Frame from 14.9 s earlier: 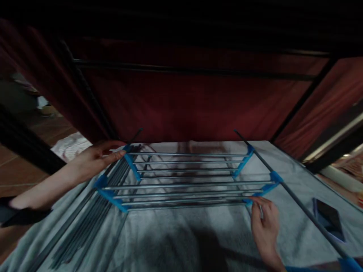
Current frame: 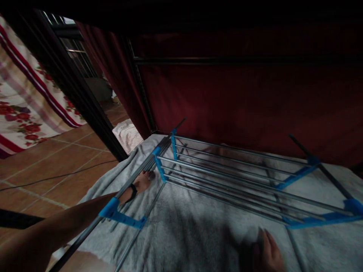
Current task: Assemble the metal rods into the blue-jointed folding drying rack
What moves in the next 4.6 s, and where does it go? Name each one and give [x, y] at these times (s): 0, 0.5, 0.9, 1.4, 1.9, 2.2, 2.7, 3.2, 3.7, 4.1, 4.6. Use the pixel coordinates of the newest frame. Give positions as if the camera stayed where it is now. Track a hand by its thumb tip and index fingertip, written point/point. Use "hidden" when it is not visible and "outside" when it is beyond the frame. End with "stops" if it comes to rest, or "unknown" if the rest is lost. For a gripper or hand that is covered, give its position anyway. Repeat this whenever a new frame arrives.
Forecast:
single metal rod: hidden hidden hidden [175, 139] [235, 216] [205, 236] [204, 250] [207, 257] [210, 256] [213, 257] [212, 261]
right hand: [258, 243]/[268, 228] [252, 242]/[251, 228] [251, 241]/[249, 226] [252, 240]/[247, 224] [256, 246]/[252, 230] [262, 255]/[257, 241] outside/[261, 262] outside outside outside outside

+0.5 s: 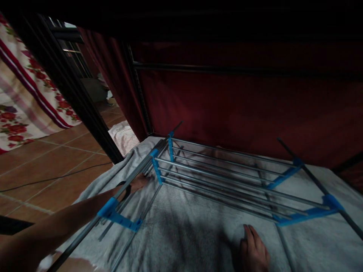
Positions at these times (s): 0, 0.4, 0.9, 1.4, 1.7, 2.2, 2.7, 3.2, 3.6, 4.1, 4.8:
single metal rod: hidden hidden [174, 141] [229, 213] [202, 236] [200, 250] [203, 256] [206, 255] [209, 256] [208, 260] [205, 261]
right hand: [246, 242]/[245, 228] [245, 240]/[244, 226] [246, 239]/[242, 224] [250, 245]/[245, 229] [255, 253]/[250, 240] [260, 268]/[254, 259] outside outside outside outside outside/[230, 271]

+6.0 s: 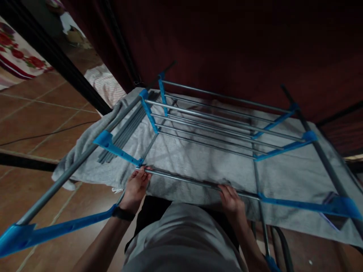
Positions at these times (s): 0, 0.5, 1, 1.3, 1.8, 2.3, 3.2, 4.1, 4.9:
metal drying rack with blue joints: [207, 136] [207, 136] [207, 136] [207, 136] [207, 136] [204, 131] [203, 131] [206, 135] [212, 130]
single metal rod: [199, 182] [200, 184] [199, 184] [197, 184] [195, 183] [196, 184] [198, 183] [198, 180] [205, 174]
left hand: [145, 169]/[145, 169] [145, 167]/[143, 168] [149, 163]/[149, 168] [149, 163]/[150, 167] [148, 166]/[147, 171] [140, 172]/[141, 166] [142, 167]/[144, 166] [143, 165]/[142, 165] [147, 158]/[147, 160]
right hand: [222, 194]/[218, 187] [221, 196]/[220, 190] [199, 191]/[200, 181] [185, 184]/[181, 177] [185, 182]/[181, 177] stops

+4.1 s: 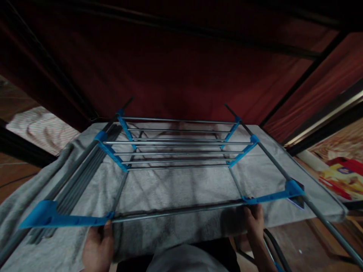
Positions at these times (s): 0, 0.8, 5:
metal drying rack with blue joints: [180, 156] [185, 150] [183, 150]
single metal rod: [181, 211] [185, 202] [185, 199]
left hand: [108, 221]/[107, 222] [113, 209]/[113, 212] [122, 226]/[120, 211]

